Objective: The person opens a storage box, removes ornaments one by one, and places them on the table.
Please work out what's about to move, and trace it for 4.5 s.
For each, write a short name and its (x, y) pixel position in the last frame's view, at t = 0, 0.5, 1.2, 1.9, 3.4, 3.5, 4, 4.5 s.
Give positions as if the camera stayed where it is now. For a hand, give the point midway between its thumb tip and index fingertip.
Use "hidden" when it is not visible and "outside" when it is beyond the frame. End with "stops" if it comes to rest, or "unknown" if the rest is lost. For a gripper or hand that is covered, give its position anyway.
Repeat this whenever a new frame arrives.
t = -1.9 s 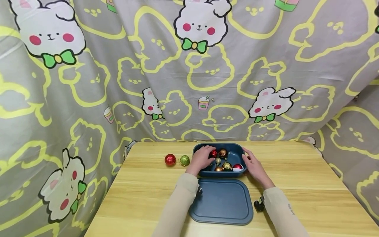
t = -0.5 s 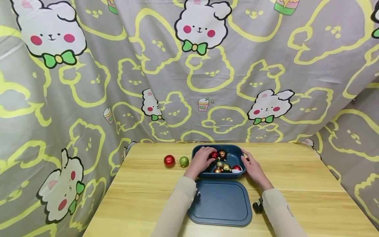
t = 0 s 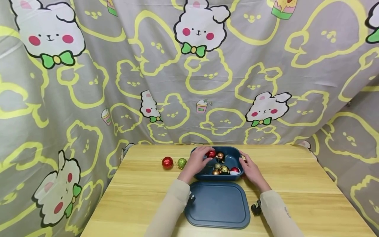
small shiny red ball ornament: (211, 154) (202, 151) (181, 150) (159, 150) (149, 159) (149, 160) (151, 160) (155, 161)
left hand: (214, 155) (205, 152) (183, 151) (159, 151) (148, 160) (148, 160) (150, 161) (154, 162)

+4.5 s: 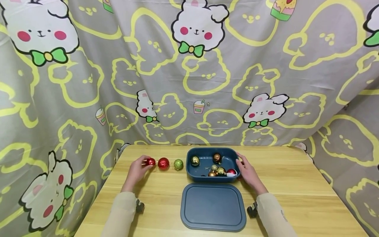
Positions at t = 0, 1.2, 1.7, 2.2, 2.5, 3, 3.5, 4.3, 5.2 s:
shiny gold ball ornament: (195, 161) (195, 161) (195, 161) (195, 161) (195, 161) (195, 161) (195, 161) (201, 164) (203, 161)
left hand: (150, 163) (151, 165) (151, 163) (151, 161) (155, 155) (175, 153) (198, 158) (203, 166) (205, 162)

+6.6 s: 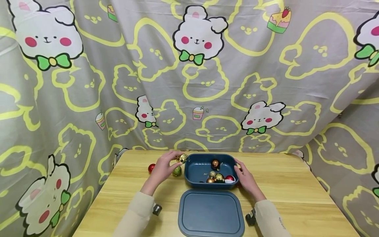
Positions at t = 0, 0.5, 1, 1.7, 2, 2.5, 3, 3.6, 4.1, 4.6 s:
shiny gold ball ornament: (182, 159) (166, 157) (151, 158) (139, 159) (137, 161) (138, 162) (141, 164) (142, 166) stops
left hand: (183, 160) (165, 159) (150, 159) (137, 161) (135, 163) (136, 164) (138, 165) (140, 168) stops

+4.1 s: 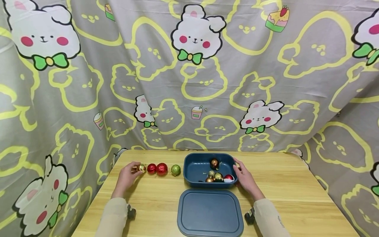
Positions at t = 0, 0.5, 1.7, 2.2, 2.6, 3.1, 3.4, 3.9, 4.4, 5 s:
left hand: (140, 169) (140, 169) (139, 167) (149, 157) (169, 154) (195, 157) (207, 160) (216, 163) stops

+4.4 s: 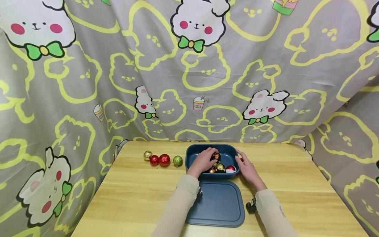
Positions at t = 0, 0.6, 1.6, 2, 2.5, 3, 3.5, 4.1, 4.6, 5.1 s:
shiny bronze ball ornament: (216, 156) (215, 156) (213, 149) (204, 146) (190, 144) (173, 144) (157, 145) (141, 148) (132, 153) (132, 156)
left hand: (219, 158) (219, 157) (215, 150) (205, 147) (191, 144) (173, 144) (157, 145) (140, 148) (130, 153) (129, 156)

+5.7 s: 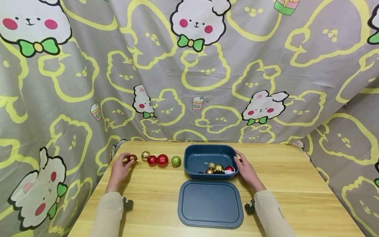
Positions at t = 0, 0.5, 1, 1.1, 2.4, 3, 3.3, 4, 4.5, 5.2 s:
left hand: (130, 158) (131, 159) (133, 159) (132, 159) (132, 158) (142, 146) (157, 145) (193, 151) (215, 162) (222, 167)

